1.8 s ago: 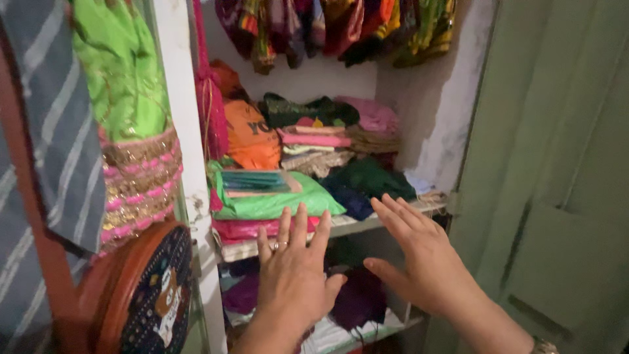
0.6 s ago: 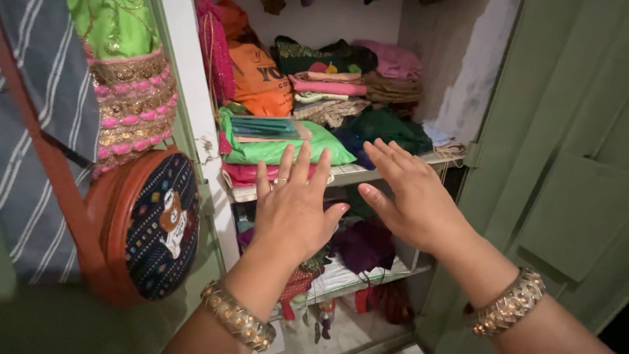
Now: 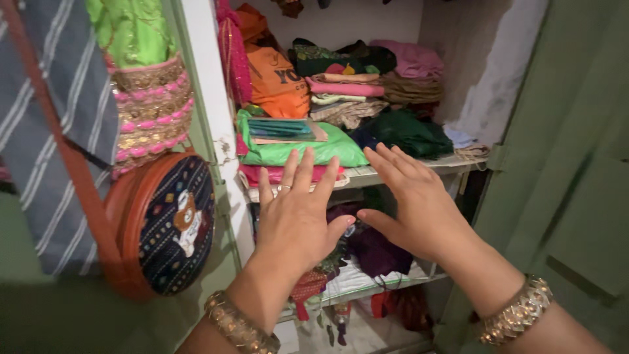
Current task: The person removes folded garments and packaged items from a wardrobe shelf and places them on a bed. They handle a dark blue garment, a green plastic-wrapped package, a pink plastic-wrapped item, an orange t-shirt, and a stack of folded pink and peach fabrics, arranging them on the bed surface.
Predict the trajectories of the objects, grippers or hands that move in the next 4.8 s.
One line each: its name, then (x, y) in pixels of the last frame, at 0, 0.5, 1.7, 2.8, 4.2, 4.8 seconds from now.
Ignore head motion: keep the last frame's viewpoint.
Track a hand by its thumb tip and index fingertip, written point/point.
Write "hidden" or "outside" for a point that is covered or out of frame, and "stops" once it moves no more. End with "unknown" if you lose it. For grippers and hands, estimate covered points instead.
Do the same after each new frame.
left hand: (350, 222)/(336, 155) (305, 240)/(287, 173) (392, 237)/(390, 163) (374, 289)/(366, 218) (330, 194)/(322, 146) (328, 153)/(321, 109)
right hand: (362, 217)/(369, 149) (327, 236)/(321, 167) (415, 217)/(428, 154) (398, 268)/(410, 211) (353, 195)/(372, 141) (342, 158)/(357, 114)

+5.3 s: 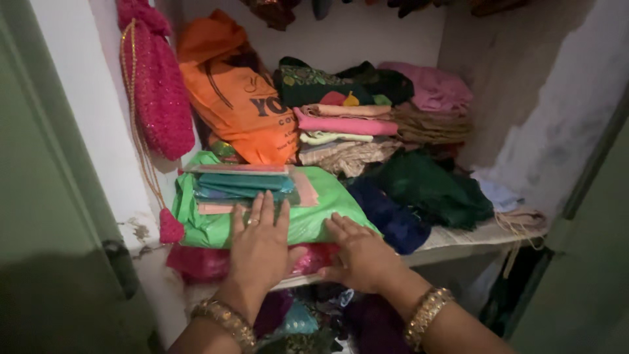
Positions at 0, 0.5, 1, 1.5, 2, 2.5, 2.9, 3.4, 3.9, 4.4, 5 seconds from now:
dark blue folded garment: (391, 218) (391, 218) (391, 218) (391, 218) (391, 218) (360, 182) (363, 180) (378, 182) (373, 169) (363, 160) (384, 154)
left hand: (302, 253)/(283, 199) (334, 233)/(321, 183) (361, 245)/(358, 191) (363, 253)/(358, 221) (376, 257)/(359, 226) (374, 267)/(358, 229) (372, 271)/(359, 229) (386, 254)/(367, 225) (386, 190)/(379, 210) (366, 162)/(372, 173) (376, 166)/(382, 163)
right hand: (323, 276)/(328, 218) (361, 235)/(376, 185) (370, 240)/(378, 189) (378, 249)/(374, 211) (380, 248)/(378, 206) (384, 239)/(381, 210) (399, 225)/(394, 196) (408, 210)/(408, 189) (396, 198)/(400, 180) (372, 208)/(375, 173) (404, 155)/(408, 158)

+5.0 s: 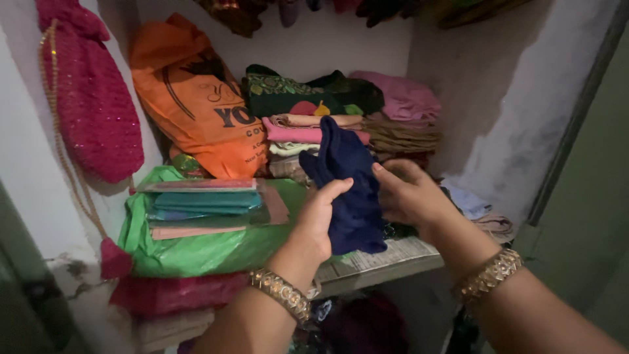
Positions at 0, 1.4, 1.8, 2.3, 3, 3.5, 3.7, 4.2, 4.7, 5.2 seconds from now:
dark blue folded garment: (351, 189) (390, 268) outside hidden hidden hidden hidden hidden hidden hidden
left hand: (348, 180)/(355, 176) (382, 250)/(389, 210) outside/(463, 331) unknown
right hand: (378, 168)/(382, 170) (395, 266)/(400, 201) outside/(525, 339) unknown

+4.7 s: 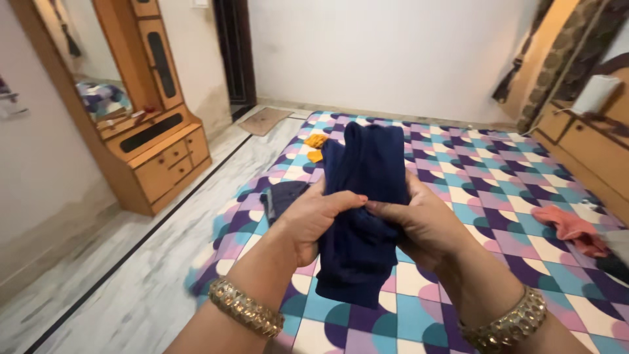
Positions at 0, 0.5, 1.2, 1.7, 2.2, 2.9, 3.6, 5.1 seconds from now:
dark blue folded garment: (361, 211) (401, 198) (411, 181) (404, 189) (390, 227) (373, 275) (380, 248) hidden
left hand: (361, 198)/(362, 172) (403, 184)/(394, 180) (406, 177)/(401, 179) (397, 188)/(381, 179) (381, 224)/(369, 216) (359, 278)/(349, 271) (383, 235)/(374, 230) (150, 253)/(138, 224)
right hand: (370, 205)/(374, 166) (403, 191)/(411, 167) (413, 175)/(433, 156) (407, 186)/(420, 166) (390, 225)/(403, 210) (377, 277)/(383, 269) (384, 227)/(389, 215) (154, 228)/(141, 195)

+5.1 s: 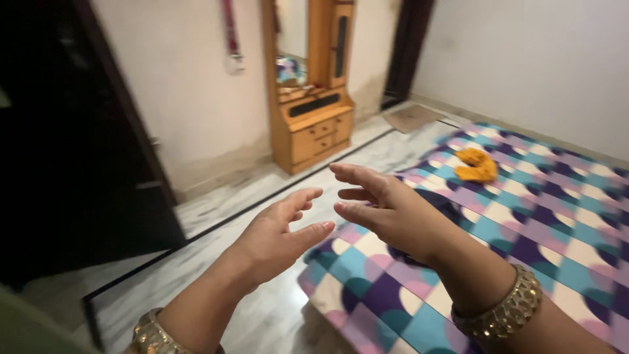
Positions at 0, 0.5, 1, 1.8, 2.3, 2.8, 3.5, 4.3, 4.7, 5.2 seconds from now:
left hand: (331, 227)/(321, 193) (51, 231)/outside outside unknown
right hand: (342, 206)/(334, 169) (56, 214)/(77, 166) outside unknown

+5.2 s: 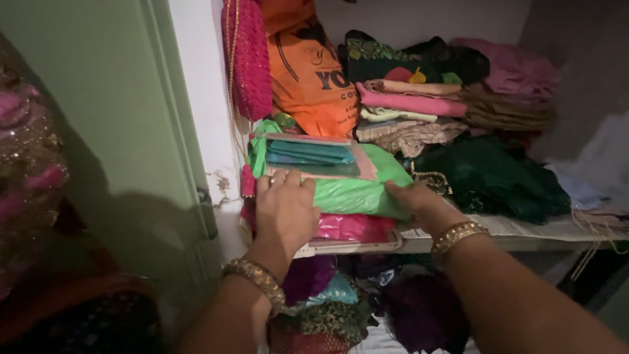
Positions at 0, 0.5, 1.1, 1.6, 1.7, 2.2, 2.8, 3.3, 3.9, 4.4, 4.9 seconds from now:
green plastic-wrapped package: (334, 187) (335, 186) (342, 188) (352, 191) (353, 193) (357, 202) (374, 211) (371, 216) (364, 204) stops
stack of clear-wrapped teal and peach fabrics: (314, 157) (313, 158) (323, 156) (335, 161) (335, 162) (343, 167) (357, 173) (356, 181) (363, 169) (359, 167) (389, 181)
left hand: (318, 210)/(308, 190) (304, 199)/(304, 207) (299, 172)/(281, 174) (307, 180)/(285, 176) (306, 184)/(287, 172) (306, 197)/(292, 184) (318, 205)/(301, 187) (318, 211)/(302, 198) (348, 202)/(346, 131) (338, 180)/(348, 162) (355, 193)/(372, 175)
right hand: (388, 183)/(393, 197) (418, 203)/(419, 204) (429, 189)/(417, 198) (410, 189)/(407, 201) (409, 192)/(408, 202) (421, 207)/(421, 203) (446, 220)/(449, 214) (440, 224)/(445, 217) (428, 200)/(445, 193) (426, 199)/(451, 182) (455, 150)/(430, 185)

